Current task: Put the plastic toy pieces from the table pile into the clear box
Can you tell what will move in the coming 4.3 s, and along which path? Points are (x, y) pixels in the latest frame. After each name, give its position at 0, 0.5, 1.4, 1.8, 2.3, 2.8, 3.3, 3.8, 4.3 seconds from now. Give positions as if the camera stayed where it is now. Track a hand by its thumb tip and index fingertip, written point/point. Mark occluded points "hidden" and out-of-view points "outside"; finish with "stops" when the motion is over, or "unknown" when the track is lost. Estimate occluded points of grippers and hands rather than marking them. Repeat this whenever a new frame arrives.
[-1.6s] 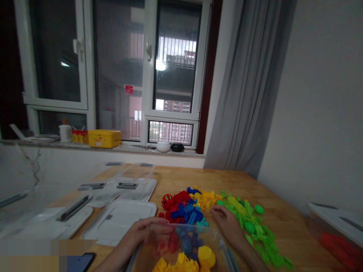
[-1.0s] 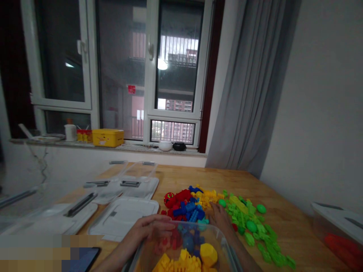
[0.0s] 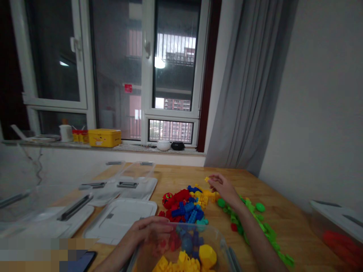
yellow plastic toy piece: (207, 179) (202, 224) (199, 251) hidden hidden hidden hidden hidden hidden
yellow plastic toy piece: hidden hidden hidden hidden hidden (213, 200) (211, 197) (203, 183) (191, 209)
right hand: (209, 180)/(209, 178) (206, 228)/(201, 220) (204, 265)/(195, 249) (203, 187)/(202, 187) (217, 200)/(213, 193) (217, 202)/(214, 198) (212, 200)/(212, 198) (204, 185)/(203, 182) (194, 213)/(189, 204)

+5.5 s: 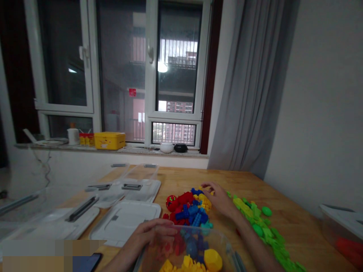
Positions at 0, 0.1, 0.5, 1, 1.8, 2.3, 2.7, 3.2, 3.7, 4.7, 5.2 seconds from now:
yellow plastic toy piece: hidden hidden (216, 205) (215, 205) (203, 190) (186, 218) (188, 256) hidden hidden hidden hidden
right hand: (205, 189)/(202, 186) (211, 195)/(208, 188) (218, 208)/(215, 202) (218, 208)/(214, 202) (205, 192)/(203, 185) (190, 223)/(185, 213) (196, 266)/(186, 251) (193, 224)/(189, 218) (211, 200)/(207, 198) (208, 211)/(210, 213) (212, 211)/(211, 213)

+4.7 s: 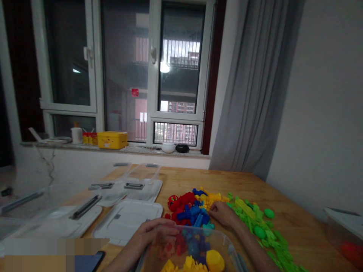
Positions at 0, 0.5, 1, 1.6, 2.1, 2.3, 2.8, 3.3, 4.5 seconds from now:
yellow plastic toy piece: (209, 208) (210, 208) (209, 197) (200, 209) (199, 253) (199, 256) hidden hidden hidden
yellow plastic toy piece: hidden hidden hidden hidden hidden hidden hidden (214, 202) (214, 214)
right hand: (210, 212)/(212, 214) (214, 212)/(213, 214) (212, 200)/(212, 202) (204, 209)/(202, 208) (206, 262)/(200, 252) (208, 264)/(201, 255) (200, 218)/(197, 211) (215, 205)/(213, 199) (213, 215)/(215, 214)

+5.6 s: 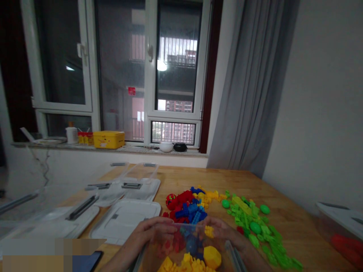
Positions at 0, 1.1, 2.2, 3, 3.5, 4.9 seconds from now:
yellow plastic toy piece: hidden hidden (207, 211) (214, 204) (219, 230) hidden
right hand: (214, 236)/(204, 229) (210, 213)/(205, 205) (210, 215)/(208, 212) (217, 207)/(215, 205) (225, 234)/(215, 228) (207, 213)/(203, 206)

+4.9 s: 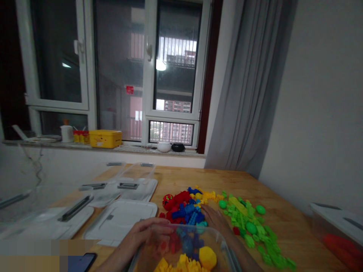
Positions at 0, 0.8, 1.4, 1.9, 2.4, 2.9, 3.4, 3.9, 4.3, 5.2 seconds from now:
yellow plastic toy piece: hidden hidden hidden (203, 210) (204, 210) (205, 211) (208, 199) (208, 233) (208, 247) hidden
right hand: (204, 214)/(200, 207) (204, 212)/(202, 210) (204, 212)/(201, 208) (206, 212)/(205, 212) (207, 213)/(205, 206) (207, 214)/(206, 208) (211, 202)/(209, 199) (213, 233)/(204, 231) (216, 249)/(202, 244) (217, 203)/(215, 201)

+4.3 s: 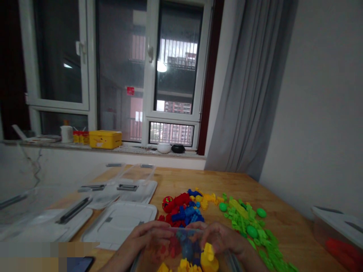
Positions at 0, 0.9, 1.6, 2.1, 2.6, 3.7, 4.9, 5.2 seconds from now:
small yellow plastic toy piece: hidden hidden hidden hidden hidden (243, 192) (211, 244) hidden
right hand: (217, 254)/(202, 248) (218, 205)/(216, 204) (208, 218)/(204, 212) (240, 190)/(237, 187) (247, 206)/(243, 201) (243, 194)/(242, 190) (215, 245)/(209, 239) (212, 214)/(208, 212)

